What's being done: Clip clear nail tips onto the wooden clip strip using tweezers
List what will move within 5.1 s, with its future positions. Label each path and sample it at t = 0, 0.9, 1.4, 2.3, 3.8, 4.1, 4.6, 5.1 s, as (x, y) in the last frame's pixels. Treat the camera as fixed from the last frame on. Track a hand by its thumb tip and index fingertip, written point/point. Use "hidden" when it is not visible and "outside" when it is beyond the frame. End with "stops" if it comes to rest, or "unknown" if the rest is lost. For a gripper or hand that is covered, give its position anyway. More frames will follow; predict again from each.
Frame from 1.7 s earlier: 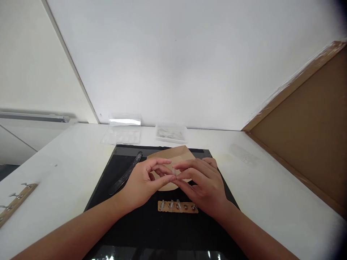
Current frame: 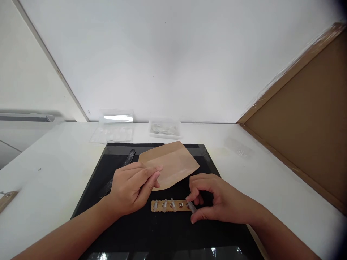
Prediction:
left hand: (156, 175)/(167, 167) (154, 173)/(165, 161) (155, 174)/(163, 165) (154, 173)/(158, 170) (142, 161)/(152, 148) (141, 162)/(152, 145) (136, 158)/(134, 133) (138, 158)/(128, 131)
right hand: (192, 222)/(196, 205) (190, 220)/(192, 203) (190, 219)/(192, 203) (189, 215)/(187, 202) (199, 169)/(200, 175) (198, 165)/(190, 161) (214, 156)/(225, 135) unknown

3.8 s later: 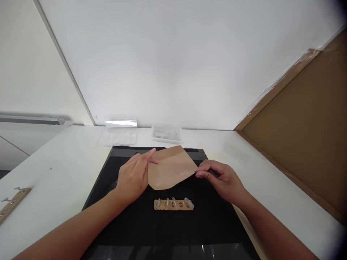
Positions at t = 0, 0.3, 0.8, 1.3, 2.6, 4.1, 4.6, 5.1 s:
black nail file: hidden hidden hidden hidden hidden (133, 157) (109, 162) (108, 166)
left hand: (147, 161)/(157, 149) (146, 163)/(157, 147) (142, 159)/(142, 136) (144, 159)/(137, 134) (144, 159)/(141, 141) (137, 162)/(132, 163) (128, 158)/(131, 162) (130, 157)/(131, 162)
right hand: (198, 170)/(199, 176) (198, 166)/(191, 163) (213, 159)/(222, 140) unknown

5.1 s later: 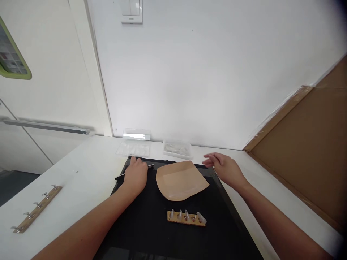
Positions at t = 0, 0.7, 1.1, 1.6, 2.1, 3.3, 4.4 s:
black nail file: (127, 173) (153, 156) (157, 155) (157, 156) (157, 155) (151, 153) (146, 154)
clear nail tip: hidden hidden hidden hidden (186, 146) (166, 153) (161, 160)
left hand: (145, 167)/(145, 172) (149, 161)/(148, 165) (155, 160)/(155, 160) (155, 161)/(156, 160) (155, 161)/(155, 161) (156, 162)/(156, 153) (156, 161)/(158, 157)
right hand: (209, 155)/(203, 158) (183, 154)/(183, 151) (185, 151)/(185, 150) (186, 147)/(184, 145) (187, 147)/(185, 145) (169, 152)/(169, 152) (165, 160)/(163, 159)

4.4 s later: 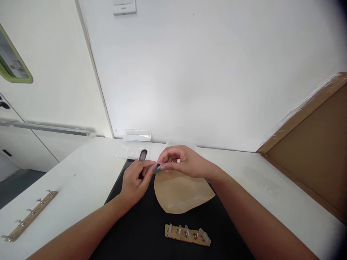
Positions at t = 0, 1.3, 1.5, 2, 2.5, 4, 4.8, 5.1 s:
black nail file: (142, 159) (142, 157) (143, 158) (145, 161) (151, 161) (175, 183) stops
clear nail tip: (158, 166) (158, 163) (158, 161) (188, 146) (191, 146) (184, 182) (181, 184) (180, 184)
left hand: (153, 167)/(155, 163) (154, 164)/(154, 163) (155, 165)/(156, 162) (151, 163)/(154, 153) (154, 164)/(155, 164) (177, 188)/(179, 199) stops
right hand: (161, 168)/(159, 166) (161, 164)/(160, 164) (163, 161)/(162, 163) (189, 146)/(188, 148) (192, 145)/(189, 146) (191, 182)/(186, 185) (185, 181)/(188, 189) (184, 180)/(187, 188)

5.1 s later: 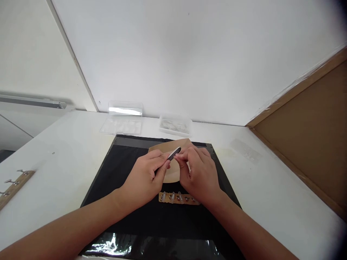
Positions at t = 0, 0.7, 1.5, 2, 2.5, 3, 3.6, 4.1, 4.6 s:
black nail file: (170, 157) (168, 157) (174, 151) (173, 151) (173, 151) (172, 152) (168, 145) (171, 149) (173, 150)
clear nail tip: (175, 156) (172, 157) (179, 149) (178, 149) (175, 154) (173, 156) (178, 148) stops
left hand: (169, 160)/(173, 168) (169, 159)/(171, 170) (168, 160)/(178, 159) (167, 162)/(177, 155) (165, 164)/(176, 152) (166, 163)/(175, 156) (165, 155)/(174, 143) (167, 158)/(176, 144) (168, 159)/(178, 152)
right hand: (179, 152)/(182, 159) (178, 151)/(181, 159) (181, 152)/(183, 161) (181, 151)/(184, 160) (180, 152)/(182, 161) (179, 151)/(182, 160) (180, 150)/(182, 153) stops

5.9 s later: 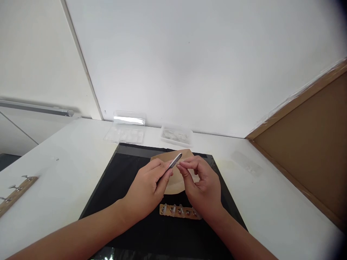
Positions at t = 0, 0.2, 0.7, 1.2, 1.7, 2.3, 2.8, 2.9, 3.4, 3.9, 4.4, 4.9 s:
black nail file: (172, 165) (172, 164) (172, 167) (170, 160) (148, 149) (147, 152) (146, 154) stops
clear nail tip: (178, 165) (175, 168) (176, 167) (182, 162) (186, 159) (178, 164) (174, 167) stops
left hand: (171, 171)/(179, 167) (171, 171)/(177, 178) (170, 173)/(177, 178) (165, 167)/(172, 159) (148, 152)/(149, 145) (167, 164)/(170, 164) (175, 170)/(177, 170) (174, 170)/(176, 172) (171, 171)/(170, 175) (167, 164)/(166, 170) (168, 168)/(166, 170) (172, 168)/(176, 168)
right hand: (181, 166)/(181, 168) (181, 167)/(180, 171) (183, 166)/(182, 170) (185, 160)/(185, 162) (187, 159)/(189, 159) (180, 164)/(182, 164) (177, 168)/(177, 167) (176, 168)/(176, 169) (176, 169)/(177, 170) stops

